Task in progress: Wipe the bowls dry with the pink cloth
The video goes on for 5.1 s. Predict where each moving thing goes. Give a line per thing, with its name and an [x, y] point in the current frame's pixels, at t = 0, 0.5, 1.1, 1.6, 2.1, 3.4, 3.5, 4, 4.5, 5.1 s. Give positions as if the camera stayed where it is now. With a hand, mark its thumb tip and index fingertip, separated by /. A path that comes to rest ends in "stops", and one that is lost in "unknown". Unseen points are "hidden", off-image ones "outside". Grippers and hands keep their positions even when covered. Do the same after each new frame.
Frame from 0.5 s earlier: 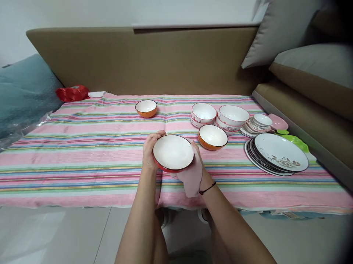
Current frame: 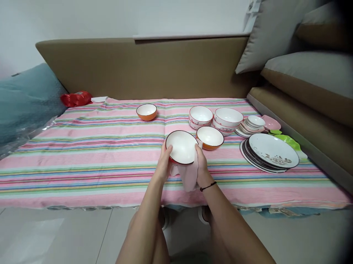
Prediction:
red bowl with white interior: [182, 147] [181, 149] [189, 165] hidden hidden [184, 172] [186, 172] [191, 176] [188, 171] [188, 171]
pink cloth: [187, 172] [190, 151] [194, 165] [302, 209] [201, 191] [189, 180] [190, 180] [196, 186] [196, 184] [196, 181]
left hand: [171, 144]/[172, 137] [171, 148]/[170, 138] [180, 158]/[184, 146] unknown
right hand: [195, 143]/[188, 142] [181, 162]/[175, 156] [188, 182]/[186, 162] [207, 225]/[190, 179] [200, 192]/[188, 183] [187, 176]/[182, 171] [187, 178]/[181, 172] [184, 186]/[179, 185] [177, 198]/[173, 187] [187, 192]/[179, 184]

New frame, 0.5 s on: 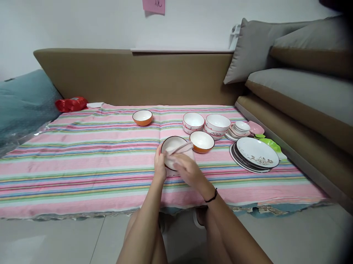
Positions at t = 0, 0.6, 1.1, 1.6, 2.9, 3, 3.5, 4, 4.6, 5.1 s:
red bowl with white interior: [175, 153] [183, 167] hidden hidden [179, 174] [180, 174] [185, 178] [182, 173] stops
pink cloth: [183, 154] [187, 167] [262, 192] [192, 189] [183, 182] [184, 182] [189, 187] [190, 186] [190, 183] [191, 182]
left hand: [166, 151]/[165, 142] [174, 160]/[178, 149] unknown
right hand: [175, 164]/[169, 159] [182, 183]/[180, 164] [193, 211]/[180, 173] [191, 190]/[181, 183] [182, 178]/[176, 174] [181, 180]/[176, 175] [178, 188]/[173, 187] [172, 200]/[168, 190] [182, 194]/[174, 187] [181, 193]/[175, 184]

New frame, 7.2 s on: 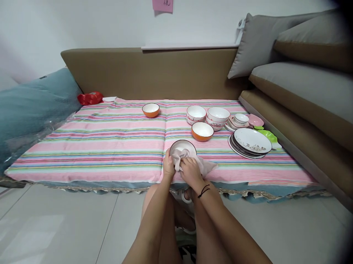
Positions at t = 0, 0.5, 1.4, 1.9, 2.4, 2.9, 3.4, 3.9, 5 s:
red bowl with white interior: [183, 155] [182, 155] [182, 155] [177, 141] [174, 137] [174, 138] [174, 138] [176, 137] [179, 135]
pink cloth: [189, 161] [188, 160] [191, 163] [188, 153] [182, 150] [182, 146] stops
left hand: [171, 155]/[172, 147] [170, 155]/[172, 148] [172, 154]/[173, 154] [172, 138]/[172, 133] unknown
right hand: [181, 167]/[178, 165] [182, 166]/[179, 166] [184, 171]/[181, 173] [175, 156]/[171, 148] [172, 145]/[172, 146] [173, 152]/[170, 143] [172, 152]/[167, 149] [176, 151]/[173, 144] [171, 153]/[169, 139]

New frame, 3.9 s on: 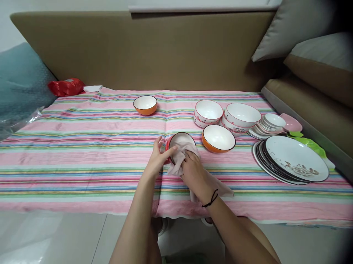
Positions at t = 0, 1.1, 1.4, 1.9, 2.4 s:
pink cloth: [188, 161] [187, 165] [189, 170] [187, 166] [188, 162]
left hand: [176, 146]/[163, 136] [172, 151]/[175, 137] [170, 151]/[173, 137] [169, 147]/[174, 138] [170, 146]/[166, 134]
right hand: [180, 167]/[175, 156] [173, 172]/[171, 150] [179, 159]/[170, 152] [171, 165]/[174, 150] [177, 161]/[172, 154]

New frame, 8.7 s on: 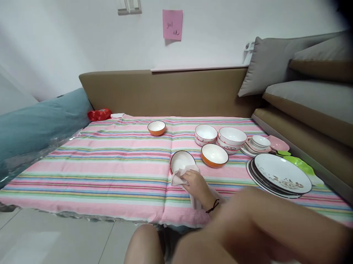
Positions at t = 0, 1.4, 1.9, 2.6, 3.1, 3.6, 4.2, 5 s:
right hand: [182, 183]/[180, 179] [184, 184]/[180, 181] [183, 183]/[181, 181] [184, 181]/[178, 173] [179, 181]/[177, 164] [177, 178]/[181, 177] [176, 190]/[177, 164] [178, 186]/[176, 165]

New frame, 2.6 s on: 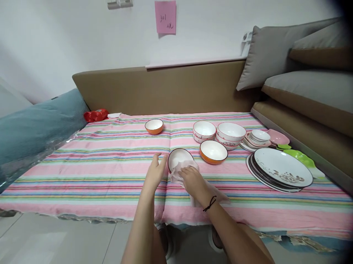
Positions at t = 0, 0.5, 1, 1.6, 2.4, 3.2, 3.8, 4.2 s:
left hand: [168, 154]/[166, 153] [182, 158]/[180, 152] [173, 154]/[177, 157] [182, 158]/[183, 154] [179, 157]/[182, 156] [176, 154]/[177, 159] [177, 154]/[179, 159] [179, 155]/[181, 157]
right hand: [183, 179]/[177, 172] [178, 179]/[176, 162] [176, 177]/[180, 176] [175, 189]/[175, 162] [177, 185]/[174, 164] [183, 179]/[178, 180] [180, 178]/[178, 176] [171, 180]/[171, 167]

